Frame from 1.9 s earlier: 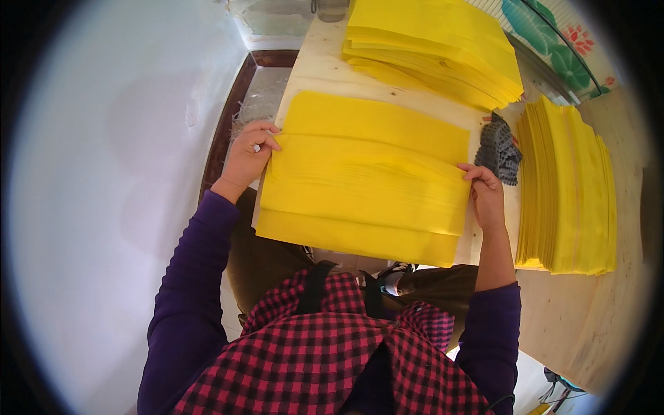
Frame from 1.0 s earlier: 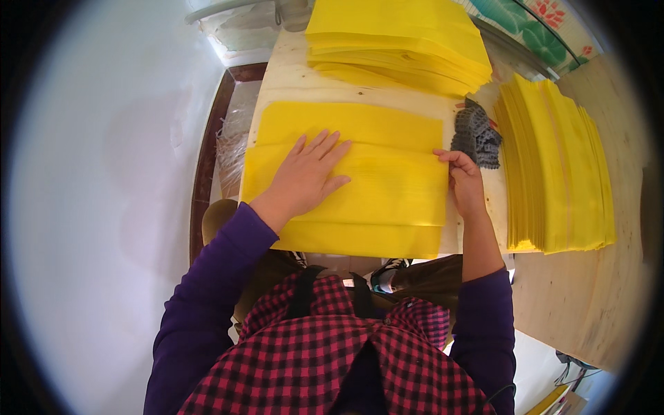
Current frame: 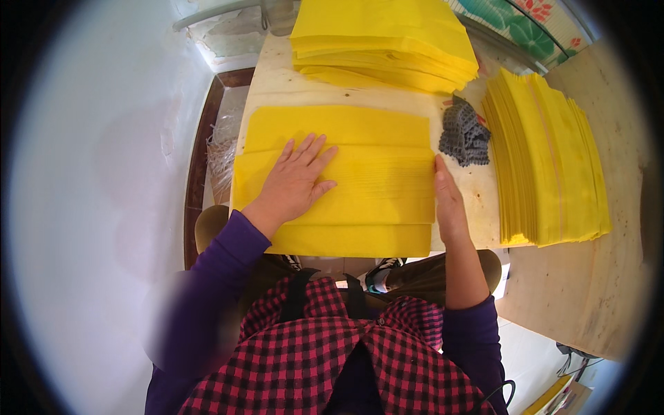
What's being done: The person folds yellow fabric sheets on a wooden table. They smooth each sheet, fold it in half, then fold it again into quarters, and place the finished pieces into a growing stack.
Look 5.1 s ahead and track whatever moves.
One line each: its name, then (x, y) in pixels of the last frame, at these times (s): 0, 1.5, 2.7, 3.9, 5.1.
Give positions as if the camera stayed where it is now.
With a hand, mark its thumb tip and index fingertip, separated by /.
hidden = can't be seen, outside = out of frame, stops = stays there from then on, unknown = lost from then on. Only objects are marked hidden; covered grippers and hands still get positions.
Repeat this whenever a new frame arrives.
folded yellow fabric bundle: (338, 185) (314, 201) (326, 187) (334, 183) (328, 189)
left hand: (332, 184)/(332, 149) (343, 198)/(338, 160) (307, 183)/(281, 149) (301, 182)/(278, 151) (294, 170)/(267, 141)
right hand: (444, 171)/(441, 158) (371, 165)/(386, 135) unknown

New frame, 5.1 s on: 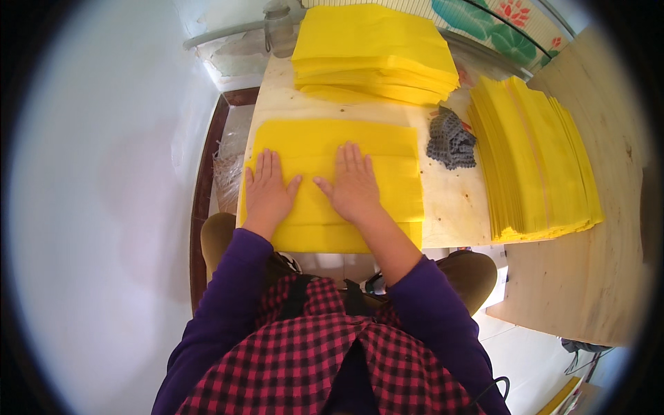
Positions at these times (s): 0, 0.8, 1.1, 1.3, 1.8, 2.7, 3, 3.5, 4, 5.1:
folded yellow fabric bundle: (327, 195) (331, 189) (328, 193) (327, 194) (325, 131) (390, 92) (370, 135) (363, 141) (458, 166) (504, 200)
right hand: (320, 178)/(347, 148) (367, 167)/(369, 144) (333, 165)/(333, 152) (334, 171)/(334, 157) (372, 134)/(361, 117) (405, 154)/(399, 142) (416, 157)/(406, 145) (428, 228)/(422, 217) (482, 270)/(481, 262) (513, 285)/(518, 275)

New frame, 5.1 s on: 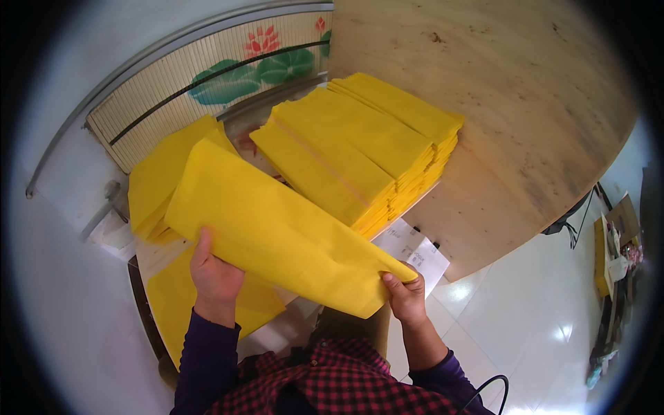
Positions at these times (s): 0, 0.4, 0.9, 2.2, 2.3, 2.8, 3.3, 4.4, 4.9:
folded yellow fabric bundle: (285, 233) (278, 245) (280, 252) (315, 213) (329, 196) (338, 196) (348, 168) (376, 134) (372, 135)
left hand: (201, 229)/(220, 206) (184, 238)/(200, 213) unknown
right hand: (385, 275)/(382, 264) (385, 282)/(382, 270) (398, 285)/(396, 273) (431, 247)/(431, 238) (439, 234)/(439, 225) (437, 234)/(438, 223) (446, 208)/(445, 198) (426, 138)/(426, 136) (420, 143)/(435, 131)

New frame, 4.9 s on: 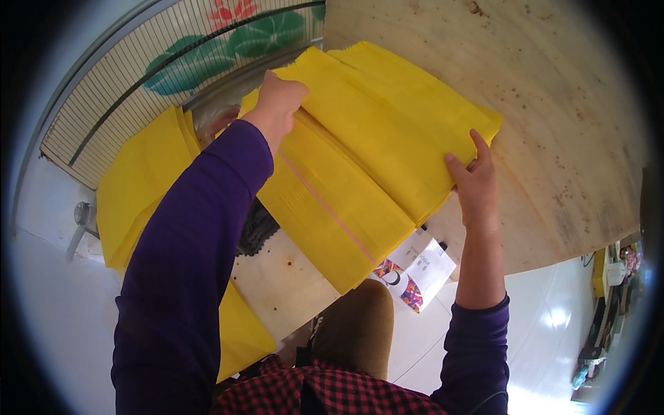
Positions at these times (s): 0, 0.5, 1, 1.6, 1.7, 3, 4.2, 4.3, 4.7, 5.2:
folded yellow fabric bundle: (382, 133) (378, 131) (368, 130) stops
folded yellow fabric bundle: (431, 91) (431, 91) (431, 91) (431, 91) (431, 91) (428, 90) (424, 91) (418, 91) (413, 91) (404, 90)
left hand: (308, 87)/(287, 71) (301, 80)/(269, 57) (219, 170)/(198, 130) (148, 317)/(130, 292) (153, 332)/(136, 309) (164, 339)/(157, 322) (169, 329)/(164, 315) (169, 328)/(164, 316) (172, 328)/(167, 317) (173, 324)/(170, 313)
right hand: (449, 155)/(468, 136) (452, 160)/(463, 138) (467, 160)/(476, 146) (505, 172)/(499, 173) (508, 168)/(502, 170) (484, 122)/(481, 115) (464, 99)/(468, 104) (456, 97)/(460, 96) (440, 96)/(429, 76) (416, 82)/(415, 76)

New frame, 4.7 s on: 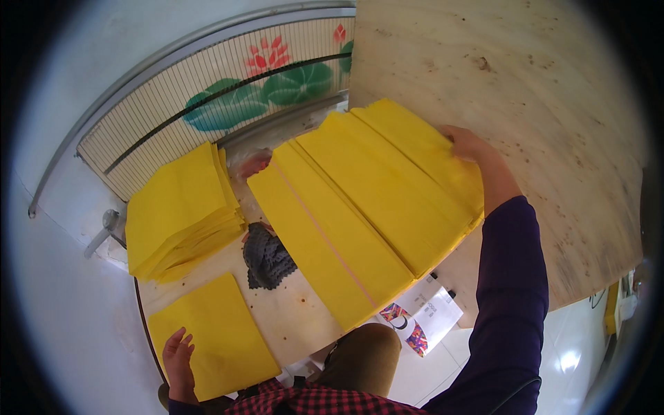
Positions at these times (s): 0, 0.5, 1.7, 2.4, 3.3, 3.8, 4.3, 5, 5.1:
folded yellow fabric bundle: (425, 150) (418, 149) (438, 134) (211, 255) (242, 335) stops
left hand: (185, 340)/(182, 330) (187, 337)/(185, 327) (188, 342)/(188, 331) (166, 370)/(164, 358) (231, 316)/(222, 293) (234, 309)/(218, 290) (222, 300)/(206, 284) (236, 305)/(220, 286) (230, 303)/(214, 285)
right hand: (451, 152)/(443, 132) (430, 139)/(429, 132) (460, 112)/(464, 107) (220, 239)/(221, 226) (247, 314)/(246, 301) (244, 328)/(239, 305) (243, 344)/(240, 310) stops

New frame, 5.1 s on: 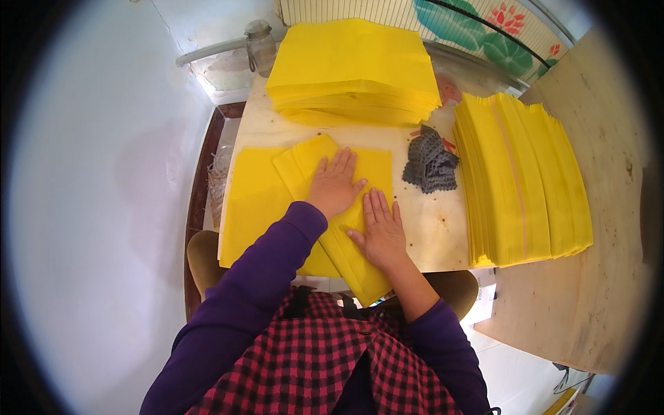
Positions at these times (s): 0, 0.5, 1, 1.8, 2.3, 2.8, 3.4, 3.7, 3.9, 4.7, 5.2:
folded yellow fabric bundle: (338, 221) (341, 221) (341, 217) (343, 215) (348, 205) (397, 219) (532, 223) (604, 202) (610, 187) (571, 191) (569, 191)
left hand: (363, 181)/(352, 154) (359, 175)/(346, 147) (342, 153)/(329, 134) (286, 196)/(284, 186) (299, 202)/(305, 197) (316, 185)/(349, 176) (496, 178)/(505, 164) (600, 138)/(598, 128) (608, 124)/(604, 119) (564, 131)/(560, 125) (560, 127)/(552, 118)
right hand: (350, 230)/(369, 194) (372, 267)/(393, 231) (374, 269)/(397, 235) (396, 250)/(405, 246) (408, 244)/(418, 236) (476, 290)/(483, 282) (551, 300)/(554, 297) (612, 260)/(612, 256) (623, 233)/(620, 230) (589, 216)/(589, 218) (587, 216)/(587, 214)

